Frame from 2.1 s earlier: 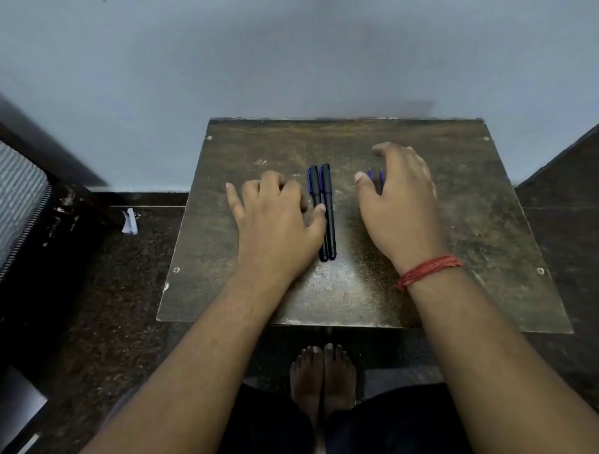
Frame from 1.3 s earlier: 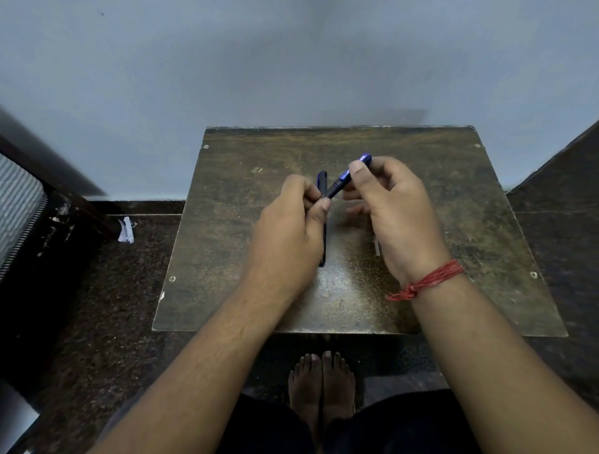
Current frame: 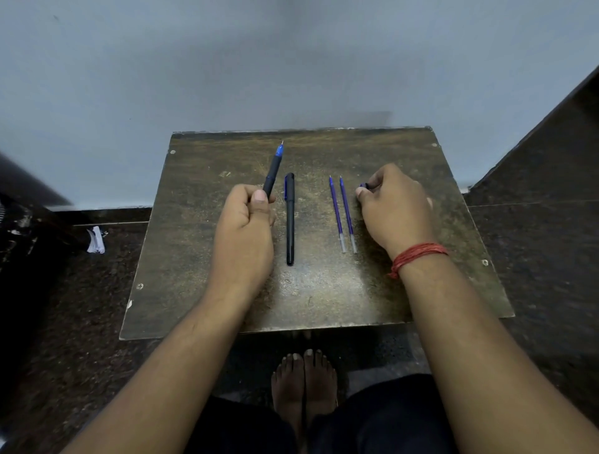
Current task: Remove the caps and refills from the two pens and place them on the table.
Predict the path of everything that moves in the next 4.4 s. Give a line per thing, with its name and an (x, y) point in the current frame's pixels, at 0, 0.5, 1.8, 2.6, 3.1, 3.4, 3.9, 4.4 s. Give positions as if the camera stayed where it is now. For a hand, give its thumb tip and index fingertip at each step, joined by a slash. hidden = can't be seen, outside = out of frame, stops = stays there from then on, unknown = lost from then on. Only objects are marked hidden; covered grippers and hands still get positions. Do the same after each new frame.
black pen barrel: (267, 190) (282, 195) (296, 202) stops
black pen grip with blue tip: (276, 162) (295, 170) (313, 178) stops
left hand: (259, 188)/(277, 201) (275, 195)/(286, 212) (282, 196)/(297, 219) stops
right hand: (363, 182)/(369, 186) (319, 167)/(320, 182) (307, 176)/(314, 176) (311, 182)/(305, 172) (309, 180)/(306, 176) (308, 171)/(316, 178) (313, 171)/(317, 174) (318, 181)/(317, 167)

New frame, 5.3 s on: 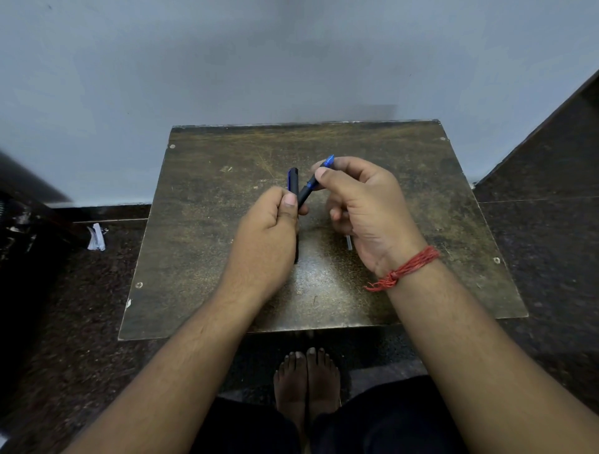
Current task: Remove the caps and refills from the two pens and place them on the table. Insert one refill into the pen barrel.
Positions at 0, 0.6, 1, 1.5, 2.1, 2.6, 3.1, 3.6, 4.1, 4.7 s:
black pen barrel: (302, 198) (306, 199) (299, 195) (287, 188) (287, 190) (292, 192) (304, 199) stops
black pen grip with blue tip: (322, 170) (358, 150) (373, 153) (369, 176) (381, 184) (382, 187) (383, 190) stops
blue ink refill: hidden (325, 179) (312, 174) (300, 165) (301, 167) (305, 170) (333, 172) (409, 167) (397, 180) (396, 176)
left hand: (288, 191)/(305, 212) (291, 194)/(308, 215) (284, 190)/(298, 211) (274, 186)/(293, 204) (275, 186)/(294, 207) (279, 187)/(291, 211) (293, 196)/(299, 220) stops
right hand: (317, 172)/(315, 172) (360, 152)/(360, 145) (374, 143)/(376, 143) (362, 176)/(370, 174) (383, 178)/(387, 181) (310, 170)/(307, 189) (334, 160)/(340, 169) (418, 144)/(411, 151) (399, 175)/(402, 175) (377, 163)/(384, 169)

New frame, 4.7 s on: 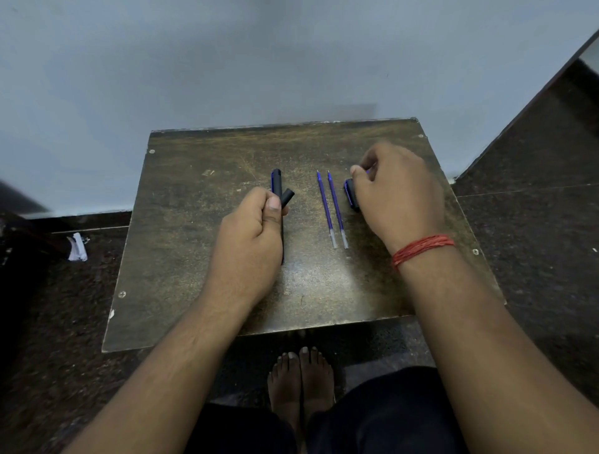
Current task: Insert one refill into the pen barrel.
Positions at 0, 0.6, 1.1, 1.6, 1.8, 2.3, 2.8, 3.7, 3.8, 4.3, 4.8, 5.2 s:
black pen grip with blue tip: (366, 191) (366, 191) (366, 191) (366, 191) (366, 191) (366, 191) (366, 191) (366, 191) (365, 191) (364, 168) (338, 152) (342, 148)
blue ink refill: (338, 208) (335, 198) (325, 185) (323, 173) (330, 169) (331, 163) (303, 173) (298, 175) (297, 175) (297, 175) (303, 176) (305, 180)
right hand: (358, 162)/(365, 167) (345, 202)/(353, 209) (326, 186)/(333, 196) (321, 168)/(325, 161) (326, 167)/(330, 162) (326, 162)/(329, 156) (313, 158)/(310, 169) (380, 164)/(381, 172) (373, 173)/(375, 180) (369, 170)/(374, 179) (334, 158)/(346, 150) (339, 153)/(350, 144)

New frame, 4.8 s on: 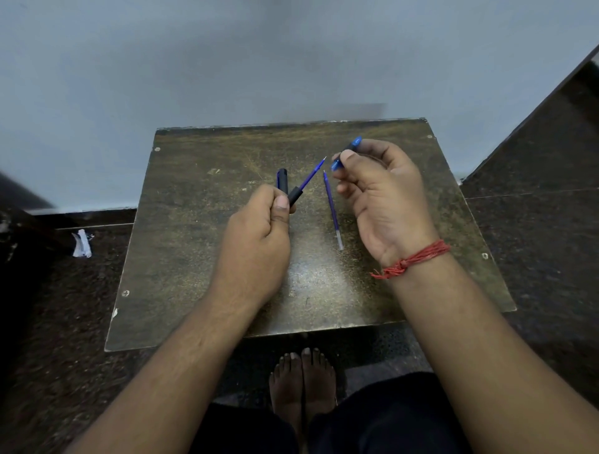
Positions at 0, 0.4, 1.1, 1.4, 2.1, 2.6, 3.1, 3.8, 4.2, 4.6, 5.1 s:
black pen grip with blue tip: (346, 153) (350, 149) (324, 161) (311, 166) (311, 169) (312, 169) (314, 171) (315, 170) (314, 172) (317, 175) (318, 175)
right hand: (341, 158)/(354, 150) (347, 153)/(358, 144) (321, 169)/(331, 155) (309, 177)/(316, 162) (304, 180)/(304, 165) (315, 174)/(312, 161) (314, 166)/(323, 161) (314, 176)/(312, 160) (319, 169)/(317, 160) (312, 169)/(323, 171) (310, 169)/(325, 169)

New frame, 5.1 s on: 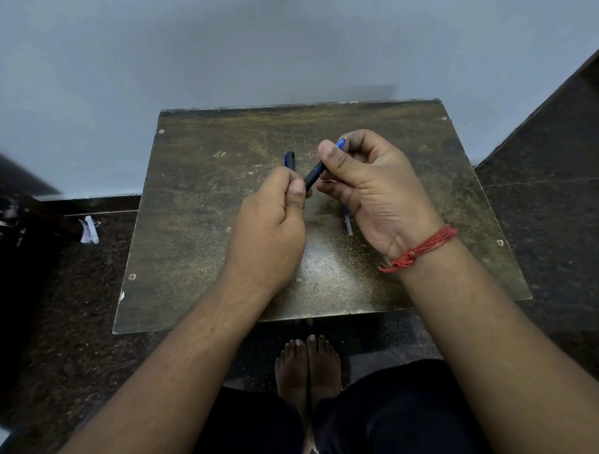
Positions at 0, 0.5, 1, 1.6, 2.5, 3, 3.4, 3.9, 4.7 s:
black pen barrel: (309, 180) (308, 179) (310, 179) (308, 175) (296, 172) (296, 175) (300, 179) (309, 182) (293, 170)
black pen cap with blue clip: hidden hidden hidden hidden (371, 179) (362, 173) (364, 136) (340, 146) (313, 137)
black pen grip with blue tip: (328, 156) (329, 154) (330, 159) (330, 150) (314, 147) (315, 149) (320, 153) hidden hidden
left hand: (297, 178)/(308, 198) (300, 176)/(308, 200) (306, 183)/(307, 193) (301, 179)/(304, 191) (288, 174)/(292, 195) (284, 172)/(288, 200) (289, 176)/(296, 203) (296, 179)/(301, 206) (285, 174)/(286, 190)
right hand: (321, 150)/(336, 150) (315, 157)/(329, 152) (327, 146)/(345, 156) (327, 151)/(330, 144) (389, 136)/(392, 129) (360, 171)/(365, 163) (362, 133)/(361, 129) (335, 148)/(341, 131) (295, 164)/(299, 163)

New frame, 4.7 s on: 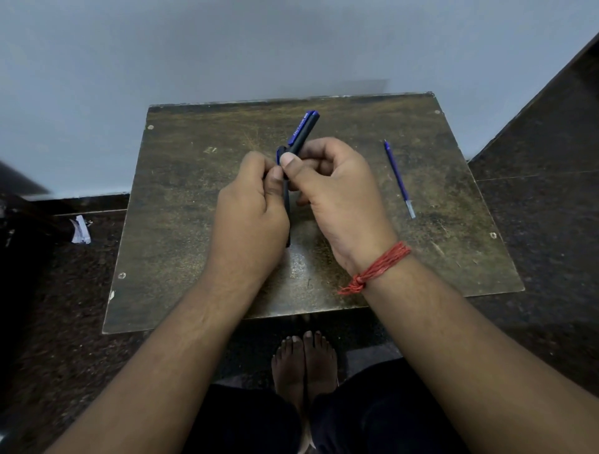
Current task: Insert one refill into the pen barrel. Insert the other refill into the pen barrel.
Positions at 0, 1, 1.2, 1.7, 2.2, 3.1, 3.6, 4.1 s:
black pen barrel: (284, 164) (376, 168) hidden hidden hidden (371, 161) stops
black pen cap with blue clip: (303, 129) (367, 149) (363, 145) stops
black pen with blue tip: (287, 211) (287, 211) (287, 211) (285, 195) (302, 166) (307, 164) (264, 145) (258, 141)
black pen cap with blue clip: (281, 154) (281, 154) (281, 154) (296, 160) (330, 122) (434, 113) (307, 162) (304, 174)
left hand: (276, 168)/(278, 184) (263, 167)/(264, 172) (274, 174)/(271, 181) (288, 197)/(275, 203) (299, 182)/(288, 183) (290, 176)/(303, 198) (252, 157)/(274, 171) (248, 153)/(269, 168)
right hand: (287, 158)/(290, 157) (364, 155)/(380, 149) (360, 135)/(373, 131) (335, 145)/(343, 135) (336, 117)/(331, 133) (430, 114)/(421, 114) (304, 163)/(318, 147) (304, 164)/(315, 167)

